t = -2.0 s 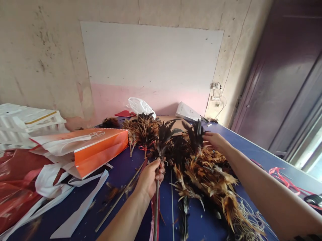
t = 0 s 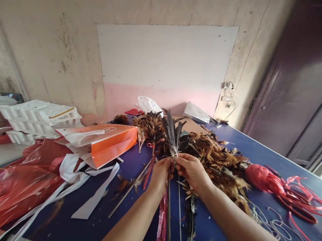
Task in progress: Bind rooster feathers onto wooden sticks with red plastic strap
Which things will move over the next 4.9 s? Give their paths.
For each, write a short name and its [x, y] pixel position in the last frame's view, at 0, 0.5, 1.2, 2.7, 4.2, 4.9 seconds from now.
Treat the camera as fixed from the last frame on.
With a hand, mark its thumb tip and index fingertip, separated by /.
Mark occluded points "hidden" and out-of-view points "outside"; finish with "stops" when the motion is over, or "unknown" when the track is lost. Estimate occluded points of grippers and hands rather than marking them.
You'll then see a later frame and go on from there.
wooden stick with black feather head: [169, 162] [169, 163] [170, 163] [183, 164] [189, 162] [183, 168]
left hand: [174, 156]/[175, 163] [167, 156]/[173, 167] [171, 155]/[171, 168] [183, 160]/[185, 170] [196, 164]/[192, 172] [189, 168]/[183, 172]
right hand: [175, 157]/[175, 158] [172, 157]/[172, 160] [173, 159]/[174, 164] [186, 164]/[183, 165] [192, 161]/[193, 159] [183, 161]/[182, 159]

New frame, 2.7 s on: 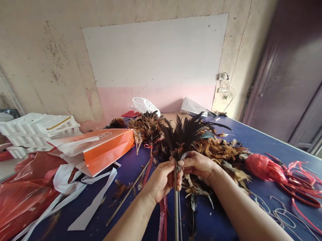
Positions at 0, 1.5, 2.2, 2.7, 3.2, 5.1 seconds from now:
wooden stick with black feather head: [177, 163] [182, 160] [179, 167] [173, 167] [177, 168] [151, 152]
length of red plastic strap: [297, 197] [297, 197] [297, 197] [297, 197] [297, 197] [218, 171]
left hand: [177, 160]/[180, 170] [189, 163]/[187, 171] [184, 167]/[179, 171] [178, 168]/[177, 172] [180, 170]/[182, 172] [152, 154]/[149, 151]
right hand: [180, 163]/[178, 164] [185, 160]/[186, 157] [179, 160]/[177, 157] [186, 158]/[187, 161] outside unknown

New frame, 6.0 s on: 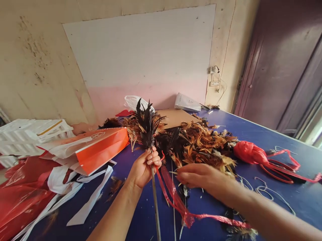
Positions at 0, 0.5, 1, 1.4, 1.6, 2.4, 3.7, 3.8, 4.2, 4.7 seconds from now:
wooden stick with black feather head: [150, 150] [149, 152] [167, 154] [166, 157] [165, 158] [178, 168] [175, 169] [173, 171] [179, 173] [178, 176]
length of red plastic strap: [194, 216] [196, 178] [172, 139] [188, 143] [200, 189] [215, 229] [202, 222] [202, 224] [206, 224] [202, 233]
left hand: [153, 150]/[152, 150] [150, 150]/[151, 151] [170, 152]/[174, 152] [172, 152]/[172, 157] [174, 154]/[169, 161] [184, 173]/[190, 179] [180, 167]/[180, 174] [177, 167]/[175, 176] [181, 175]/[185, 183] [179, 178]/[181, 183]
right hand: [176, 169]/[173, 170] [179, 147]/[176, 152] [175, 154]/[172, 151] [180, 148]/[180, 150] [185, 144]/[186, 146] [176, 163]/[175, 165] [179, 166]/[180, 177] [181, 171]/[185, 182] [181, 168]/[193, 181] [181, 173]/[186, 184]

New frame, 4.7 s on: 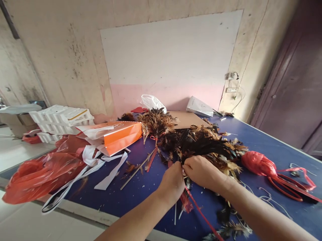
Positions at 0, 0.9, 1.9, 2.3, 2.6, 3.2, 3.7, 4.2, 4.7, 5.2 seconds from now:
length of red plastic strap: [199, 209] [191, 207] [188, 207] [194, 201] [193, 198] [193, 195] [189, 195] [202, 190] [209, 189] [208, 189]
left hand: [184, 171]/[185, 175] [183, 166]/[185, 170] [182, 157]/[180, 167] [183, 158]/[181, 169] [181, 161]/[180, 165] [185, 165]/[185, 167] [186, 161]/[186, 164] [184, 169]/[191, 169] [185, 166]/[186, 173] [185, 165]/[185, 169]
right hand: [186, 165]/[189, 176] [182, 167]/[179, 169] [182, 178]/[186, 176] [183, 174]/[183, 178] [184, 161]/[186, 166] [187, 159]/[186, 163] [185, 165]/[180, 158] [189, 152]/[180, 159] [193, 153]/[186, 160] [184, 165]/[182, 165]

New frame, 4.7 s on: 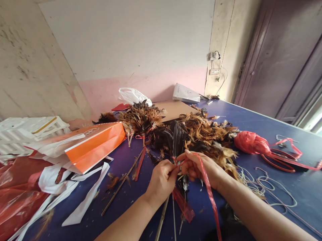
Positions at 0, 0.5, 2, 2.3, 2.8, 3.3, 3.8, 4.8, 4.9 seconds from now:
wooden stick with black feather head: [175, 167] [176, 173] [177, 172] [176, 173] [175, 174] [174, 173] [173, 171] [167, 163] [165, 161]
length of red plastic strap: [209, 191] [208, 189] [201, 193] [217, 192] [213, 192] [203, 196] [207, 195] [216, 189] [218, 187]
left hand: [178, 167]/[181, 175] [178, 166]/[178, 169] [177, 169]/[179, 172] [180, 176]/[178, 176] [173, 170]/[177, 172] [170, 166]/[168, 172] [168, 159]/[167, 164] [165, 159]/[168, 161] [163, 158]/[166, 158]
right hand: [186, 150]/[178, 159] [178, 166]/[175, 166] [179, 169]/[182, 173] [177, 170]/[179, 174] [178, 170]/[180, 174] [180, 171]/[183, 176] [179, 170]/[184, 179] [179, 164]/[175, 163] [181, 163]/[177, 161]

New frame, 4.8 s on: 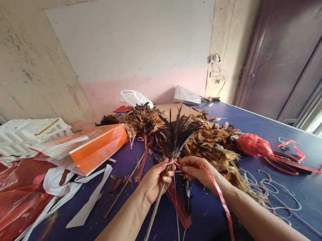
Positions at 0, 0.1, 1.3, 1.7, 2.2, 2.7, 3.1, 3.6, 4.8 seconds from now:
wooden stick with black feather head: [170, 165] [168, 163] [146, 153] [148, 152] [139, 148] [147, 152] [150, 152] [163, 157] [168, 160]
length of red plastic strap: [219, 191] [221, 190] [225, 160] [203, 178] [186, 177] [187, 174] [187, 173] [196, 194] [209, 214]
small tuft of brown feathers: hidden hidden hidden hidden hidden [193, 153] [197, 144] [183, 151] [176, 149]
left hand: [168, 161]/[171, 163] [165, 160]/[169, 160] [147, 151]/[152, 149] [148, 150]/[155, 147] [138, 148]/[144, 142] [145, 152]/[152, 147] [151, 153]/[156, 148] [165, 157]/[164, 156] [171, 162]/[173, 157]
right hand: [182, 166]/[178, 165] [184, 165]/[180, 163] [224, 143]/[217, 137] [189, 162]/[189, 166] [193, 156]/[191, 157] [198, 161]/[198, 162] [196, 149]/[197, 154] [180, 154]/[185, 161] [170, 157]/[173, 161]

